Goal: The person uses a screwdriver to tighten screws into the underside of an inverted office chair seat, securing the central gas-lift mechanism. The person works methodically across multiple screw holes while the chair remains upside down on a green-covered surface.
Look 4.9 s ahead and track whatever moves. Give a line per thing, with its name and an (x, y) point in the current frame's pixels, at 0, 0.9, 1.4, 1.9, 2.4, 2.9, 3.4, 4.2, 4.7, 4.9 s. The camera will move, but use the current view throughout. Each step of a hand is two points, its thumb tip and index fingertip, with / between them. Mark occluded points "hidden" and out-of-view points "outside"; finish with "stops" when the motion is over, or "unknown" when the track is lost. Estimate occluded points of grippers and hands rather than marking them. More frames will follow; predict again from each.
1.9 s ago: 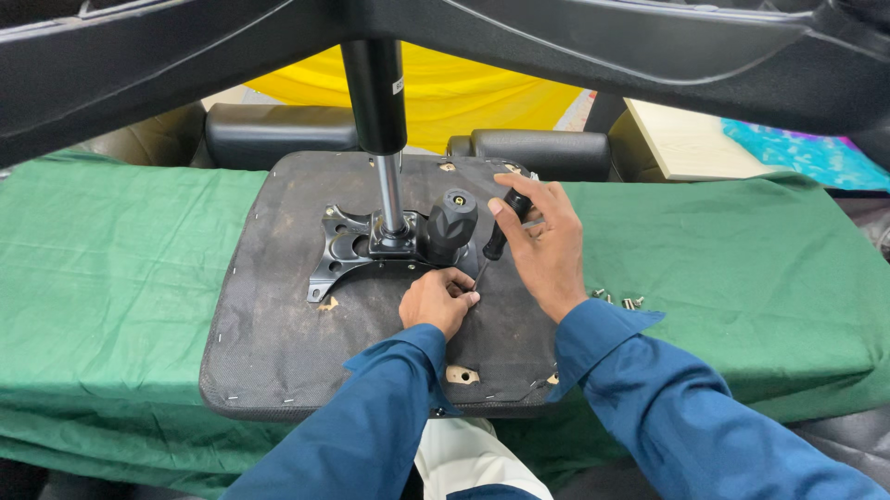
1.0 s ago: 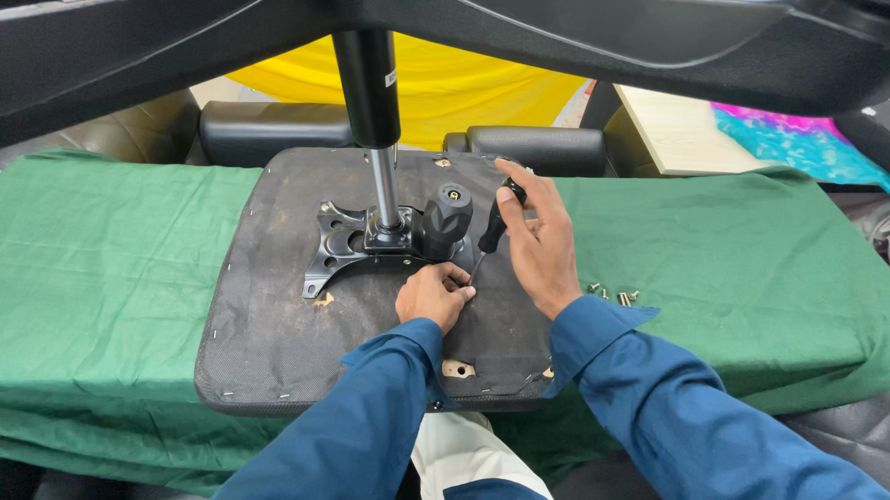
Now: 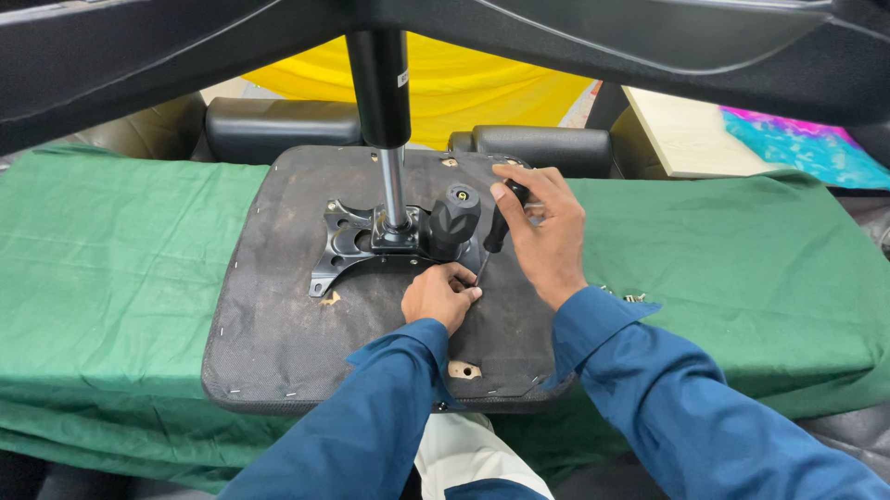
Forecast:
black-handled screwdriver: (496, 235) (499, 237) (501, 239) (496, 238) (497, 237) (503, 237) (511, 249) (614, 271) (586, 279) (586, 284)
right hand: (497, 189)/(496, 168) (504, 193)/(500, 166) (497, 201)/(502, 176) (497, 201)/(503, 172) (505, 198)/(508, 158) (516, 203)/(519, 156) (508, 216)/(525, 193) (612, 276)/(636, 278) (594, 293)/(602, 293) (610, 300)/(616, 283)

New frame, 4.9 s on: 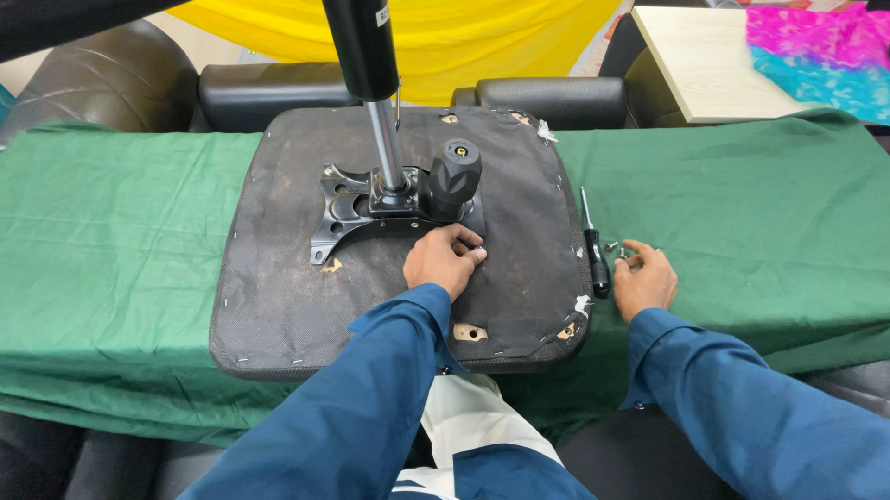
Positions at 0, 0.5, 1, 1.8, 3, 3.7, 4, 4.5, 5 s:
black-handled screwdriver: (594, 247) (594, 247) (594, 247) (594, 247) (594, 247) (590, 243) (626, 223) (671, 234) (668, 248)
long silver screw: hidden (650, 262) (651, 263) (573, 321) stops
left hand: (482, 254)/(476, 243) (482, 254)/(477, 245) (481, 255)/(474, 245) (481, 263)/(476, 244) (481, 273)/(479, 249) (483, 284)/(482, 262) (492, 286)/(494, 270) (573, 298)/(554, 295) (579, 345)/(574, 313)
right hand: (620, 260)/(626, 242) (653, 274)/(659, 259) (648, 270)/(658, 266) (581, 315)/(576, 299) (598, 305)/(599, 301) (592, 276)/(606, 253) (645, 227)/(665, 214) (697, 205)/(731, 169) (693, 222)/(723, 183)

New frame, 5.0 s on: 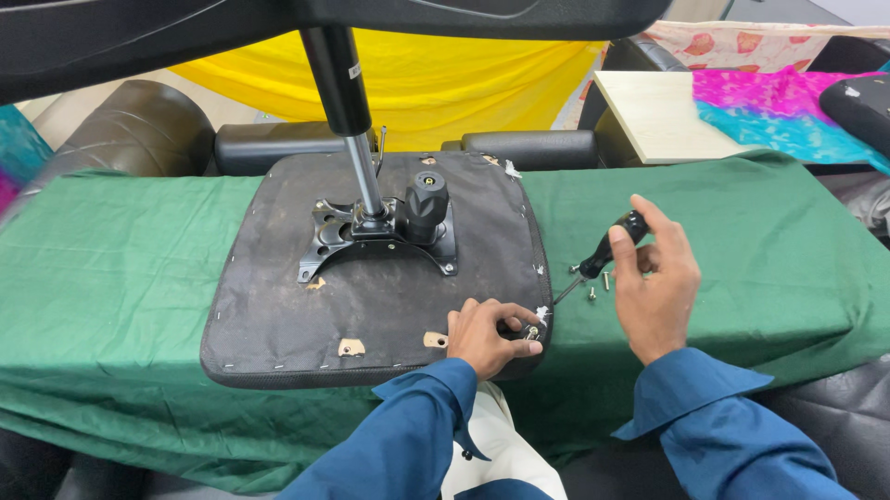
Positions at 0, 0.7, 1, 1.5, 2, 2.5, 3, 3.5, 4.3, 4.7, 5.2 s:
black-handled screwdriver: (601, 257) (591, 259) (584, 271) (573, 277) (561, 286) (557, 285) stops
right hand: (615, 233)/(636, 200) (630, 220)/(649, 180) (615, 229)/(630, 189) (597, 241)/(614, 202) (573, 259)/(591, 219) (568, 258)/(582, 218) (562, 260)/(574, 220) (559, 267)/(577, 229) (574, 271)/(580, 219) (575, 254)/(579, 208) (574, 250)/(572, 216)

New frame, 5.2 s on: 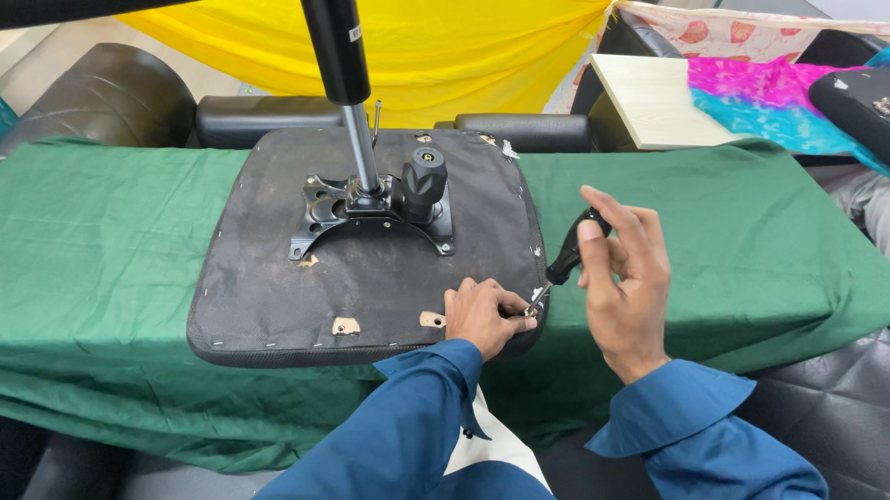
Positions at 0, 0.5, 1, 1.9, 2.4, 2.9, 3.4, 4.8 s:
left hand: (533, 323)/(527, 310) (533, 325)/(527, 313) (532, 324)/(527, 312) (532, 324)/(526, 312) (531, 326)/(525, 313) (532, 324)/(526, 310) (531, 328)/(524, 313) (416, 302)/(395, 261)
right hand: (586, 227)/(586, 191) (578, 231)/(585, 198) (566, 231)/(581, 203) (593, 227)/(590, 193) (575, 232)/(582, 208) (562, 235)/(574, 206) (579, 243)/(586, 208) (574, 243)/(583, 213)

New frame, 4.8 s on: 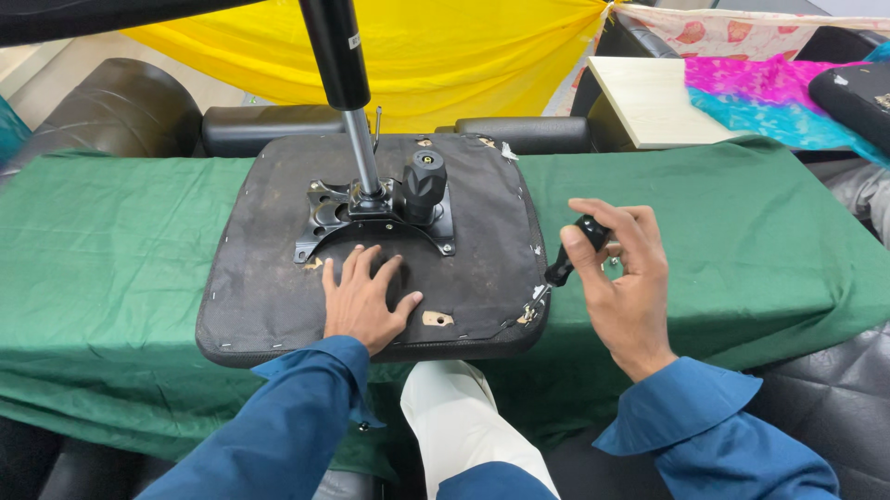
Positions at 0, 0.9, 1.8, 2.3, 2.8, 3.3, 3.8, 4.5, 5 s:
long silver screw: (530, 310) (523, 307) (526, 294) (524, 287) (521, 291) stops
left hand: (417, 298)/(396, 259) (405, 294)/(379, 258) (401, 292)/(381, 262) (399, 284)/(381, 262) (398, 285)/(381, 261) stops
right hand: (567, 234)/(575, 205) (599, 229)/(595, 182) (579, 229)/(579, 206) (579, 252)/(586, 217) (590, 263)/(596, 227) (594, 258)/(599, 219) (584, 272)/(590, 218) (590, 260)/(600, 220) (606, 257)/(622, 211)

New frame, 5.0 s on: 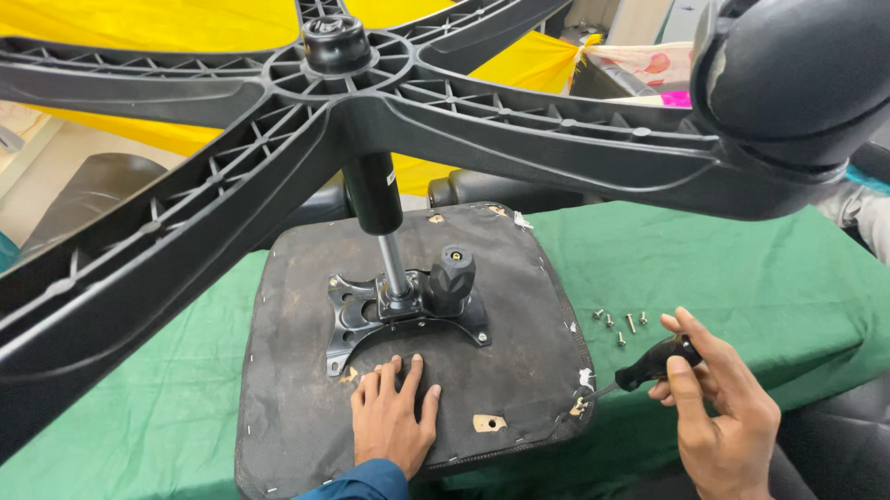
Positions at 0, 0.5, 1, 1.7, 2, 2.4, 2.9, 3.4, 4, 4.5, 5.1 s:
black-handled screwdriver: (637, 372) (636, 376) (630, 379) (626, 379) (624, 383) (623, 377) (627, 369) (624, 374) (613, 372) (614, 379) (619, 383)
long silver screw: (581, 403) (585, 407) (586, 406) (591, 417) (595, 417) (593, 417) (595, 412) (594, 420) stops
left hand: (435, 391)/(417, 354) (435, 391)/(418, 354) (436, 392)/(418, 358) (438, 394)/(420, 359) (437, 395)/(419, 357) (436, 396)/(419, 359) (434, 392)/(417, 354) (495, 389)/(483, 366) (575, 434)/(567, 397) (579, 433)/(574, 406) (581, 432)/(576, 407)
right hand: (674, 363)/(684, 314) (671, 360)/(668, 314) (665, 369)/(661, 327) (648, 363)/(641, 317) (630, 353)/(631, 321) (637, 354)/(634, 318) (645, 352)/(640, 308) (647, 355)/(633, 310) (632, 355)/(621, 304) (635, 357)/(622, 310) (630, 357)/(627, 315)

